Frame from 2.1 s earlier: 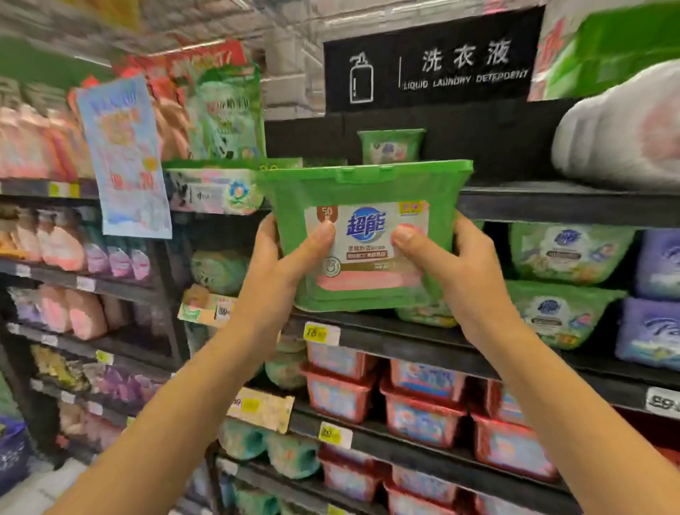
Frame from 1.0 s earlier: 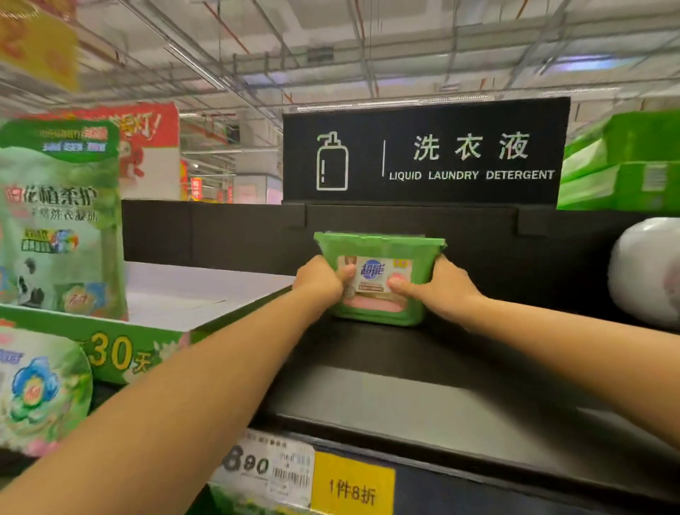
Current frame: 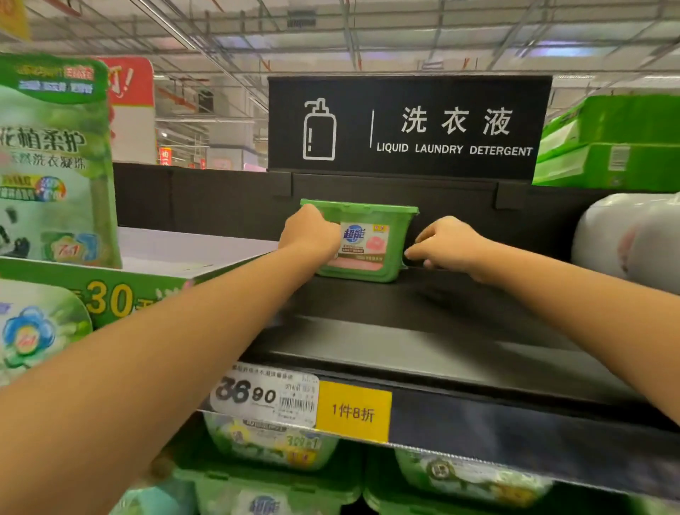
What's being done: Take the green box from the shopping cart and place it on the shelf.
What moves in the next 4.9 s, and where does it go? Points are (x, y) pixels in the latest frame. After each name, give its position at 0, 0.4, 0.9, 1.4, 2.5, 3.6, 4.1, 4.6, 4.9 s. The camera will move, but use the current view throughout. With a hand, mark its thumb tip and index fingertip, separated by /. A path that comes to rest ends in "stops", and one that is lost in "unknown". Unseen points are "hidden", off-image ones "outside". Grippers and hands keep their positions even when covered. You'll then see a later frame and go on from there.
left hand: (328, 228)/(319, 220) (337, 285)/(363, 286) outside unknown
right hand: (403, 256)/(412, 255) (582, 271)/(558, 270) unknown

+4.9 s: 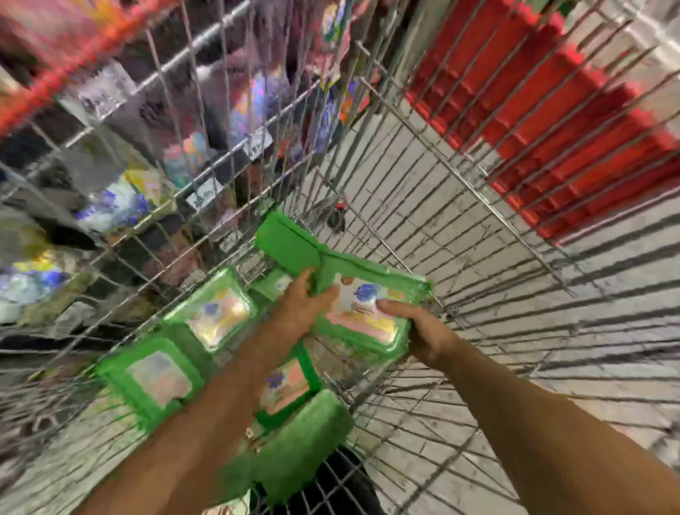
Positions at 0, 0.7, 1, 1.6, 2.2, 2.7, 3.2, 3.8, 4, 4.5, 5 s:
green detergent pod box: (367, 303) (190, 479) hidden hidden hidden hidden hidden hidden hidden hidden hidden
left hand: (337, 287)/(329, 270) outside unknown
right hand: (377, 307)/(364, 304) (283, 424)/(255, 315) unknown

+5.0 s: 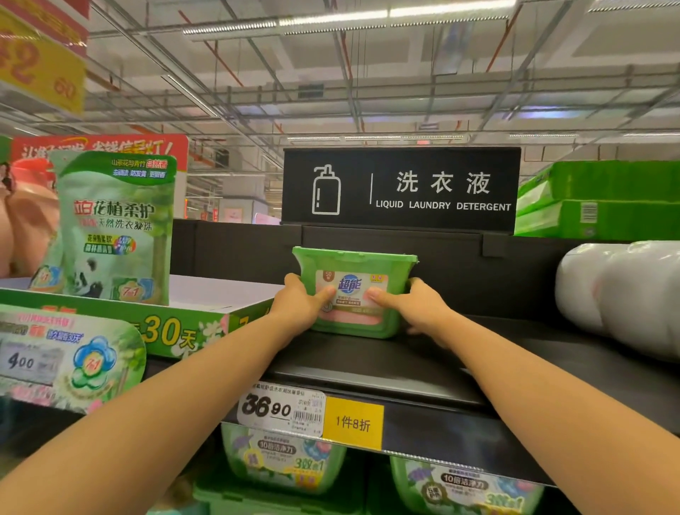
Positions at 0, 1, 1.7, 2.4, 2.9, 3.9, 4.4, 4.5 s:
green detergent pod box: (353, 292) (328, 336) hidden hidden hidden hidden hidden hidden
left hand: (331, 286)/(305, 284) outside unknown
right hand: (367, 289)/(394, 288) outside unknown

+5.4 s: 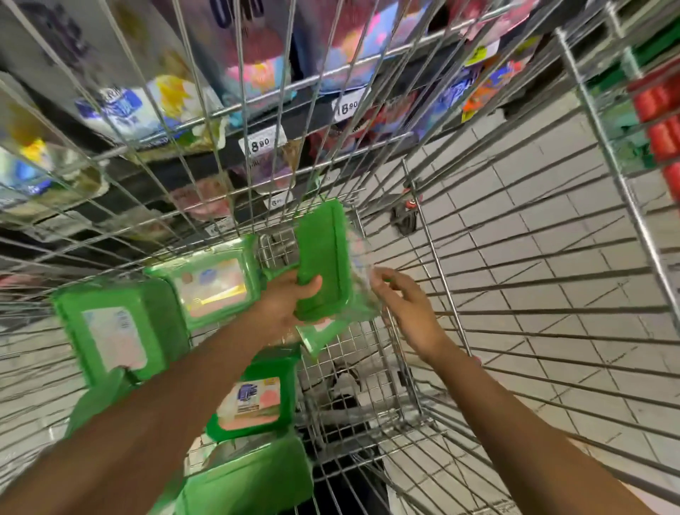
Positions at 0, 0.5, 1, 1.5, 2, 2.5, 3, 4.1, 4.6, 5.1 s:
green detergent pod box: (335, 263) (323, 349) (316, 341) (236, 389) hidden hidden hidden hidden hidden hidden
left hand: (323, 285)/(323, 276) (283, 341)/(298, 335) (296, 346)/(282, 318) outside/(121, 337) unknown
right hand: (368, 280)/(366, 267) (341, 331)/(335, 314) (334, 330)/(334, 320) (257, 396)/(290, 323) unknown

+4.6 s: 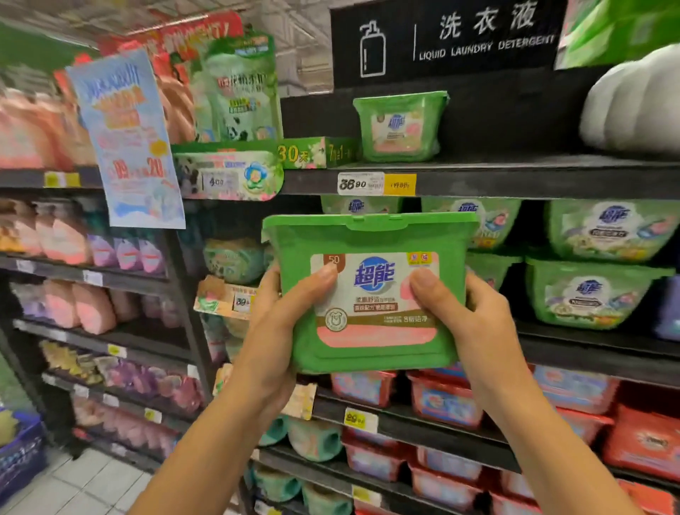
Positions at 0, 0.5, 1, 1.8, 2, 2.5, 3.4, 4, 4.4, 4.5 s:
green detergent pod box: (372, 292) (393, 124) (392, 124) (392, 128) (393, 128) (390, 124) hidden hidden hidden hidden
left hand: (336, 275)/(325, 251) (359, 111)/(369, 115) (367, 113)/(367, 109) (371, 129)/(362, 118) (372, 129)/(357, 116) (364, 128)/(352, 108) (371, 406)/(381, 413) outside outside outside
right hand: (418, 274)/(410, 266) (419, 108)/(422, 116) (410, 115)/(413, 112) (405, 125)/(426, 117) (409, 128)/(434, 117) (434, 121)/(441, 113) (472, 493)/(462, 476) outside unknown

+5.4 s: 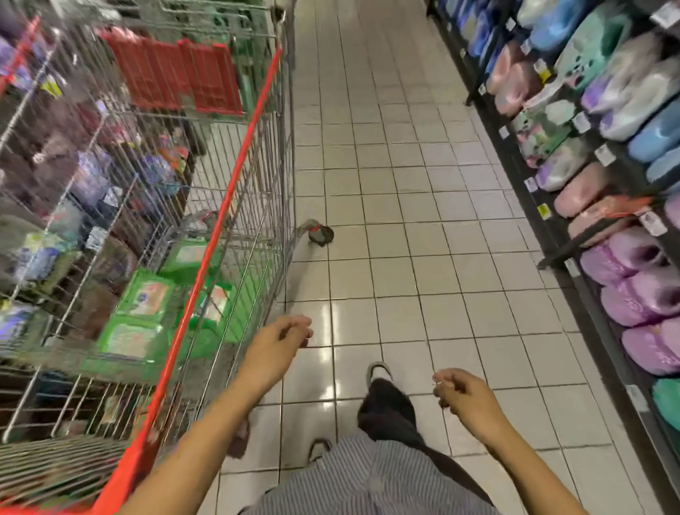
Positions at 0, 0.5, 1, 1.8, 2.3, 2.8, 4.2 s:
green detergent pod box: (191, 257) (191, 257) (191, 257) (191, 257) (193, 255) (172, 230) (113, 185)
left hand: (307, 320)/(312, 320) (248, 194)/(255, 176) (83, 183)/(90, 176) (171, 263)/(172, 261) (195, 260)/(191, 268) (170, 244)/(166, 240) (105, 170)/(108, 210)
right hand: (437, 381)/(428, 374) (330, 127)/(322, 118) (130, 59)/(118, 55) (197, 234)/(198, 230) (202, 251)/(200, 245) (176, 206)/(182, 216) (116, 169)/(126, 187)

